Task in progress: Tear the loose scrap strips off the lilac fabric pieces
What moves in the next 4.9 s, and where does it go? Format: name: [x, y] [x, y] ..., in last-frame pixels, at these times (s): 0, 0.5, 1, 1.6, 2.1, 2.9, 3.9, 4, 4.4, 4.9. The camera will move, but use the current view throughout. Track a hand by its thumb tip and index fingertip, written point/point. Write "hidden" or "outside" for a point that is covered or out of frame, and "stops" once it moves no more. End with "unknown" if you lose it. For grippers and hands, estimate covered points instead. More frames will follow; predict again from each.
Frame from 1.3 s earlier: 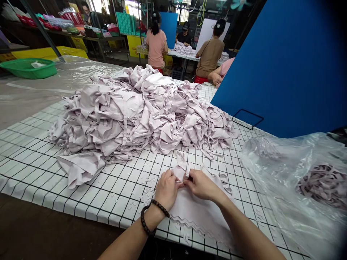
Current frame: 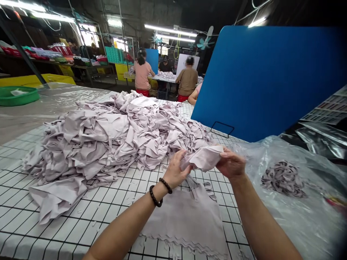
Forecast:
lilac fabric piece with scalloped edge: [204, 157] [202, 162] [201, 160] [186, 179] [188, 166] [197, 159] [199, 131] [193, 144] [182, 184] [188, 158]
left hand: [191, 166]/[188, 151] [183, 151]/[183, 151] [180, 174]/[178, 156] [175, 165]/[173, 167] [172, 147]/[175, 148] [170, 148]/[166, 152] [176, 115]/[174, 112] [169, 128]/[167, 125] [154, 169]/[154, 168] [165, 143]/[168, 137]
right hand: [222, 152]/[214, 150] [226, 146]/[217, 146] [222, 141]/[212, 138] [205, 187]/[195, 184] [217, 176]/[214, 176] [232, 150]/[233, 154] [231, 131]/[236, 132] [226, 147]/[230, 149] [219, 185]/[219, 187] [222, 160]/[222, 154]

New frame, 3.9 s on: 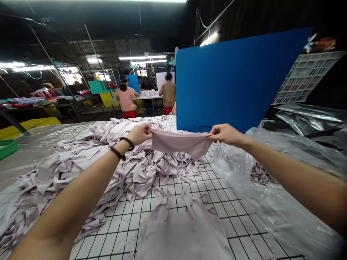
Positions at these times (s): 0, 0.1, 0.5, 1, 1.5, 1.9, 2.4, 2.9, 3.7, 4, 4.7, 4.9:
lilac fabric piece with scalloped edge: [181, 144] [178, 158] [178, 205] [179, 173] [185, 224] [184, 239] stops
left hand: [153, 135]/[151, 132] [148, 149]/[147, 147] [140, 199]/[141, 198] [150, 165]/[151, 158] [139, 242]/[151, 234] outside [165, 259]/[171, 246] [204, 231]/[201, 223] [201, 208]/[204, 206] [203, 210]/[204, 206] stops
right hand: [206, 138]/[212, 138] [207, 155]/[212, 155] [212, 197]/[213, 199] [208, 168]/[208, 161] [233, 249]/[226, 252] outside [222, 253]/[211, 229] [209, 182]/[209, 181] [208, 164]/[211, 171] [205, 175]/[212, 178] [204, 170]/[204, 170] [204, 173]/[203, 166]

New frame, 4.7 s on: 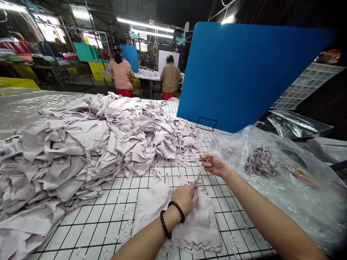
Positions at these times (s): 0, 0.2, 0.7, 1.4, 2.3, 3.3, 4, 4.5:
left hand: [197, 192]/[198, 187] [197, 192]/[197, 188] [194, 185]/[192, 176] [197, 184]/[195, 192] [197, 189]/[195, 196] [190, 201]/[186, 200] stops
right hand: [203, 157]/[203, 157] [204, 160]/[203, 154] [197, 156]/[196, 155] [198, 188]/[195, 187] [197, 175]/[198, 185] [189, 194]/[193, 198] [189, 197]/[195, 201] [194, 198]/[198, 200]

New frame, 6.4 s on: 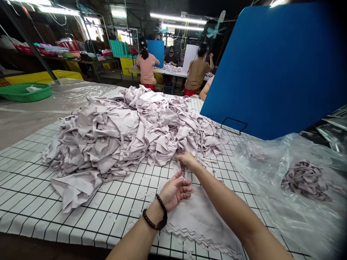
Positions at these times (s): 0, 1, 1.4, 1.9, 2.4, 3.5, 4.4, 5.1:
left hand: [184, 178]/[182, 173] [182, 172]/[189, 177] [186, 175]/[185, 173] [183, 181]/[180, 174] [182, 190]/[179, 189] [179, 187]/[180, 190] [182, 191]/[177, 190] [182, 192]/[176, 192]
right hand: [175, 156]/[178, 155] [188, 171]/[182, 168] [187, 173]/[188, 175] [185, 178]/[189, 182] [182, 183]/[185, 187] [180, 186]/[183, 188] [181, 187]/[185, 192] [180, 187]/[185, 192]

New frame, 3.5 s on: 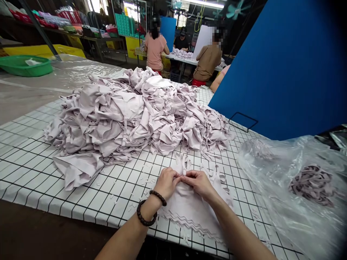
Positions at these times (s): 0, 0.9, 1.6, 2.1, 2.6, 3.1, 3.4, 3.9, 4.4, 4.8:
lilac fabric piece with scalloped edge: hidden hidden hidden hidden [191, 137] [194, 132] [210, 136] [215, 149] [211, 156] [204, 150]
left hand: [181, 177]/[181, 180] [183, 182]/[178, 180] [183, 183]/[177, 182] [182, 183]/[178, 182] [183, 188]/[183, 174] [186, 204]/[181, 177] [178, 175]/[177, 164] [197, 154]/[199, 145] [209, 141]/[209, 144] [199, 135]/[209, 138]
right hand: [182, 177]/[184, 179] [182, 177]/[186, 183] [181, 178]/[186, 183] [185, 179]/[192, 183] [190, 178]/[191, 177] [189, 142]/[188, 134] [226, 135]/[222, 135] [245, 162]/[250, 162] [227, 182]/[220, 184] [220, 143]/[211, 140]

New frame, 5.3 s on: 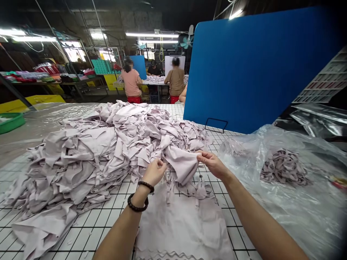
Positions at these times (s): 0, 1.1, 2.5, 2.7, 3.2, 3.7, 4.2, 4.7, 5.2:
lilac fabric piece with scalloped edge: [181, 165] [182, 176] [171, 161] [166, 154] [159, 144] [157, 143] [158, 145] [155, 151] [137, 156]
right hand: [197, 156]/[198, 160] [203, 173]/[202, 176] [181, 155]/[175, 151] [184, 171]/[178, 169] [174, 158]/[168, 151] [176, 157]/[166, 154] [175, 165]/[170, 167] [188, 161]/[188, 163] [172, 171]/[174, 157]

